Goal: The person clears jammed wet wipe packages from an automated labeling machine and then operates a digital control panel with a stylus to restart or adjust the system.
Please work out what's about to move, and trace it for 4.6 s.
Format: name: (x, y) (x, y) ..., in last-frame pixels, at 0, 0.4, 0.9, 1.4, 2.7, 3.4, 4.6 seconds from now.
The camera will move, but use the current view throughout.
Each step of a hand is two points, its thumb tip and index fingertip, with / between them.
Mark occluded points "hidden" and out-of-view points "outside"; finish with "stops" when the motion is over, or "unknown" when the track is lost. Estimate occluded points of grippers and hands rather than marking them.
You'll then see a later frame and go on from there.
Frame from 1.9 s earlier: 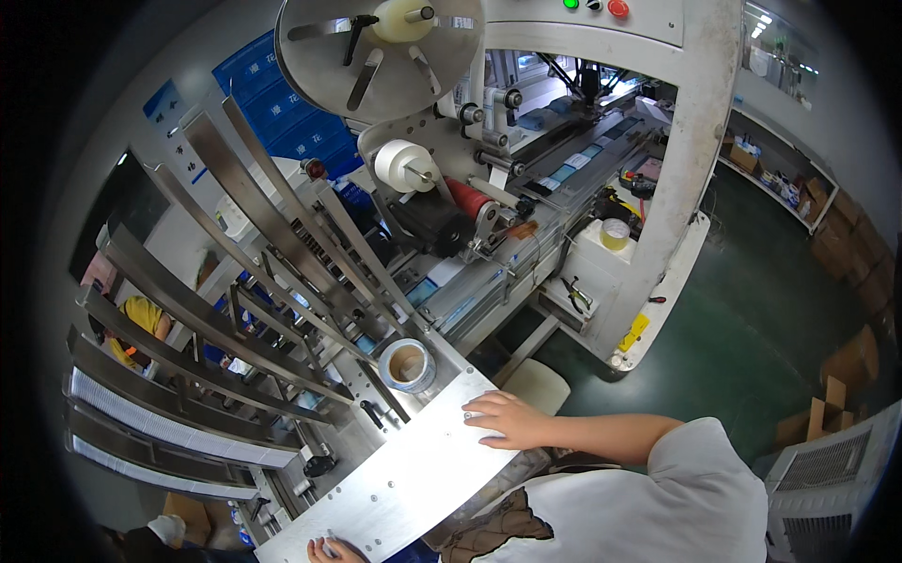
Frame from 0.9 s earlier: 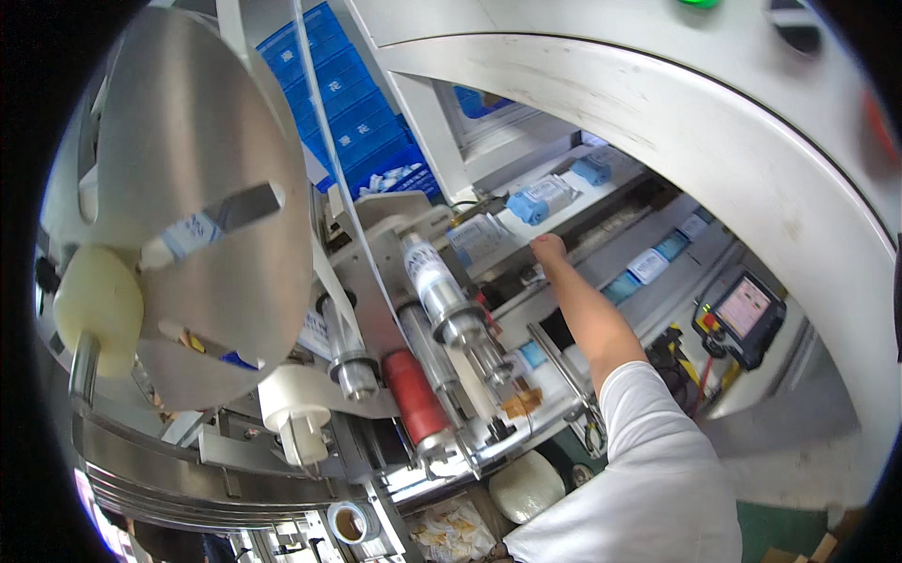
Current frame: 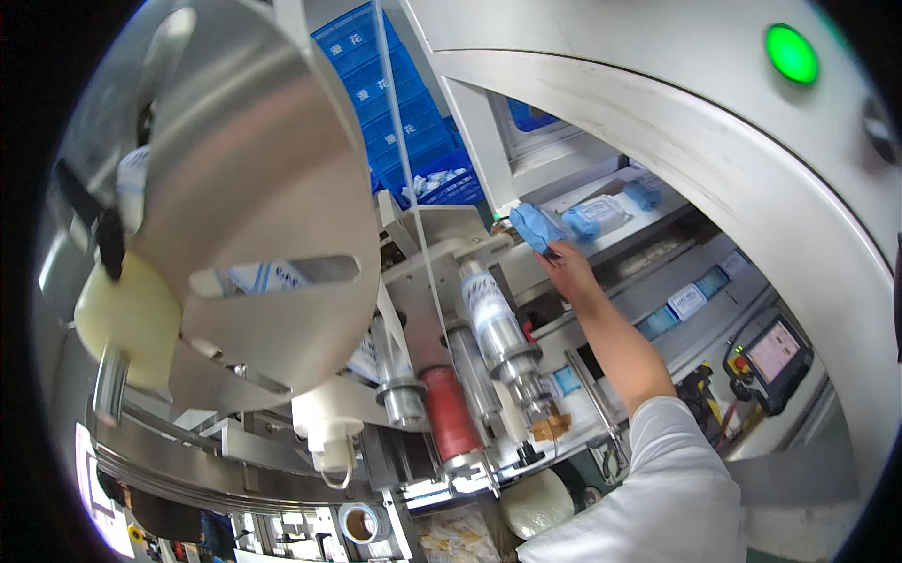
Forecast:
blue and white baby wipes pack: (537, 228) (573, 240) (502, 341) (532, 347) (540, 368) (531, 360) (536, 376)
left hand: outside (451, 494)/(447, 490) (423, 352)/(441, 336) (432, 317)/(466, 297) (411, 331)/(457, 308) (392, 326)/(437, 295) (405, 339)/(455, 321)
right hand: (552, 241)/(552, 241) (546, 308)/(554, 305) (564, 390)/(564, 376) (574, 297)/(550, 294) (546, 262)/(543, 279) (539, 258)/(538, 266) (530, 273)/(537, 283)

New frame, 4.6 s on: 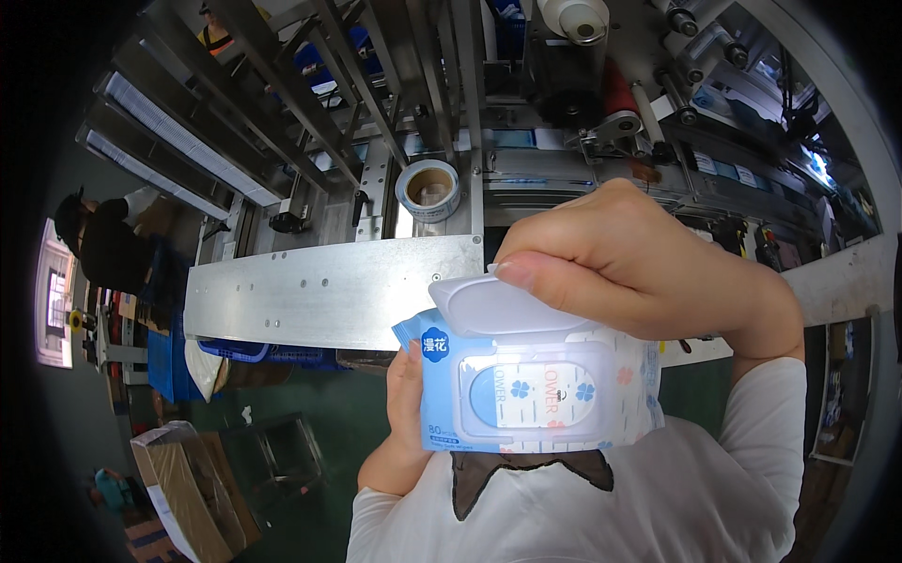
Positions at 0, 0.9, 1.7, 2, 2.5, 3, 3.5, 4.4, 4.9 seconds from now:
blue and white baby wipes pack: (533, 377) (490, 364) (612, 250) (574, 256) (508, 288) hidden hidden hidden hidden
blue and white baby wipes pack: hidden hidden hidden hidden (639, 240) (611, 251) (591, 250) outside outside
left hand: (403, 341)/(453, 323) (433, 388)/(439, 365) outside outside outside outside outside/(381, 561) outside outside
right hand: (524, 275)/(532, 286) (526, 382)/(501, 365) (597, 256)/(629, 257) (572, 253)/(583, 266) (597, 268)/(605, 275) (583, 271)/(592, 277) (598, 266)/(602, 268) outside outside

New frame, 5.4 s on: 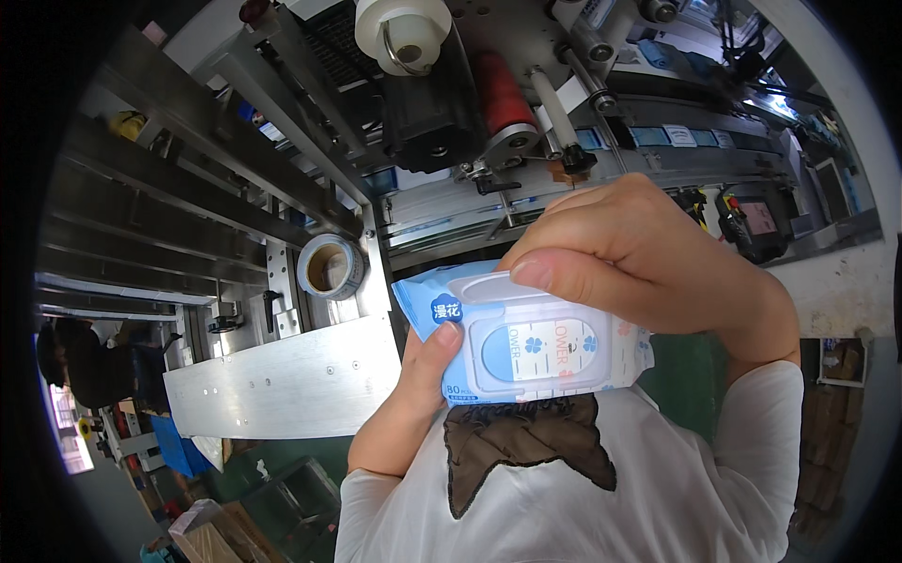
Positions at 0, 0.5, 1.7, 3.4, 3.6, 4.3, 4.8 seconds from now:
blue and white baby wipes pack: (527, 335) (498, 326) (594, 281) (527, 239) (618, 206) (591, 51) (523, 66)
left hand: (451, 325)/(486, 282) (430, 304)/(472, 275) (538, 255)/(541, 241) (505, 258)/(485, 228) (579, 274)/(562, 206) (479, 279)/(458, 277) (483, 273)/(460, 275)
right hand: (537, 280)/(525, 273) (515, 310)/(497, 284) (652, 205)/(639, 203) (587, 308)/(552, 279) (651, 221)/(629, 201) (585, 46)/(606, 61) (617, 66)/(624, 75)

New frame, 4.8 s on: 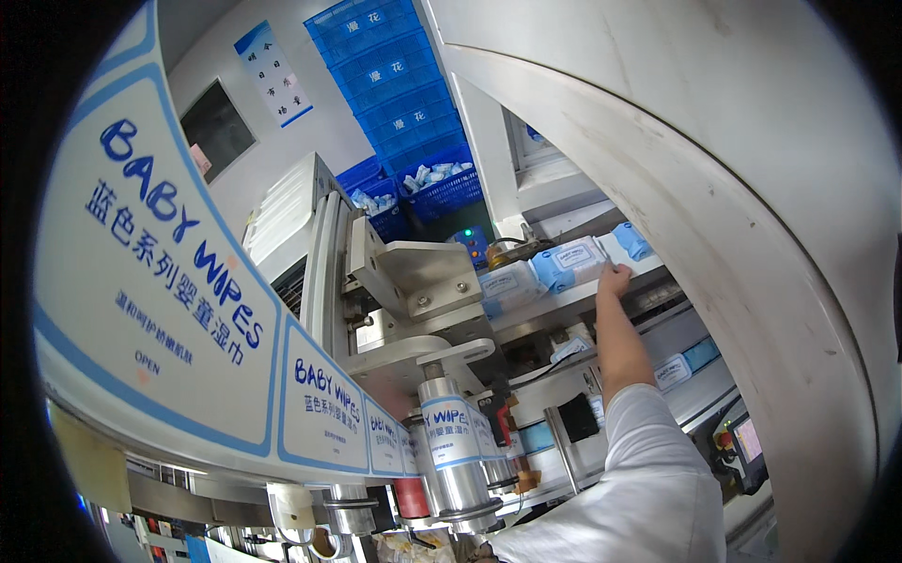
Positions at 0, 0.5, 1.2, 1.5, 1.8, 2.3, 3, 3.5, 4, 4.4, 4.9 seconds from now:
blue and white baby wipes pack: (633, 241) (616, 246) (599, 517) outside outside outside outside (599, 476) (624, 242) (548, 272) (509, 286)
left hand: (449, 549)/(436, 542) (443, 557)/(431, 550) outside/(482, 560) outside outside outside outside outside/(480, 546) (440, 546)/(435, 539) stops
right hand: (606, 259)/(616, 265) (592, 260)/(596, 264) (532, 559)/(539, 553) outside outside outside outside (602, 515)/(602, 488) (611, 249)/(643, 247) (556, 265)/(557, 278) (619, 265)/(628, 264)

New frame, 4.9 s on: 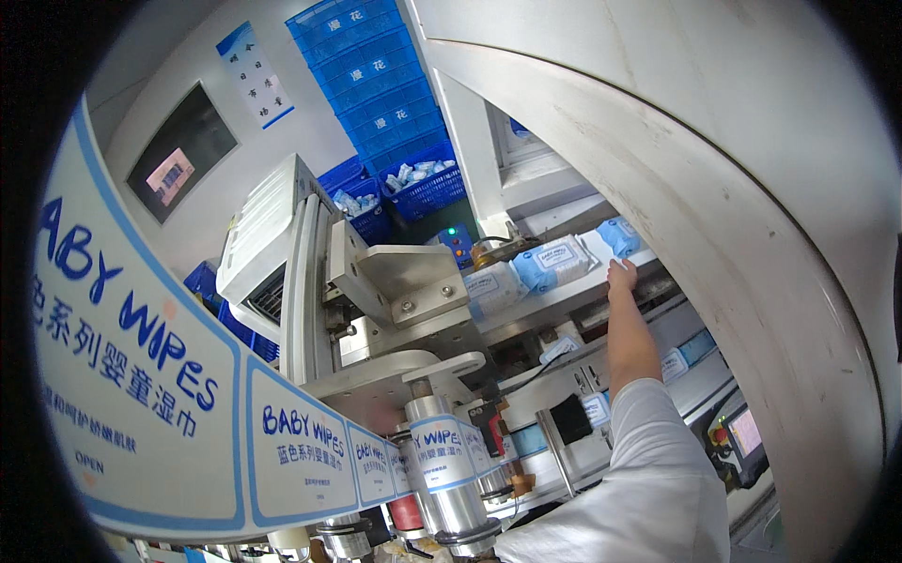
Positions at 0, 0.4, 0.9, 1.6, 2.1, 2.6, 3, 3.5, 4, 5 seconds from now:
blue and white baby wipes pack: (619, 236) (603, 245) (632, 362) outside outside outside outside outside outside hidden
left hand: (439, 556)/(433, 551) (438, 561)/(432, 556) outside outside outside outside outside outside outside outside
right hand: (600, 265)/(610, 264) (582, 264)/(586, 263) (605, 400)/(612, 403) outside outside outside outside outside outside (601, 263)/(608, 261)

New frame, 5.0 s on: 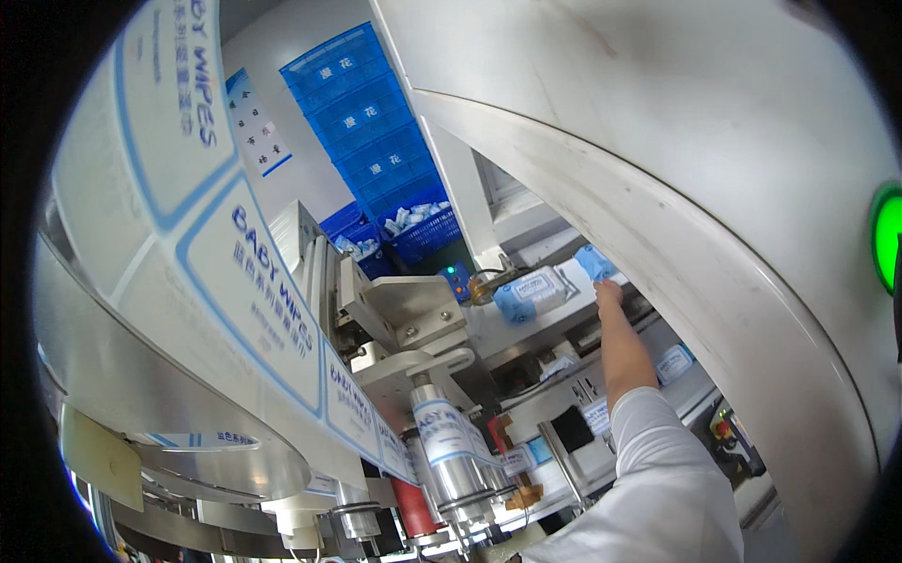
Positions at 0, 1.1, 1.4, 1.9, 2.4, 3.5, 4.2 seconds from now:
blue and white baby wipes pack: (598, 263) (613, 470) outside outside outside outside (553, 279)
left hand: outside outside outside outside outside outside/(469, 560) outside
right hand: (595, 282)/(602, 279) (560, 530)/(571, 526) outside outside outside outside (543, 286)/(568, 288)

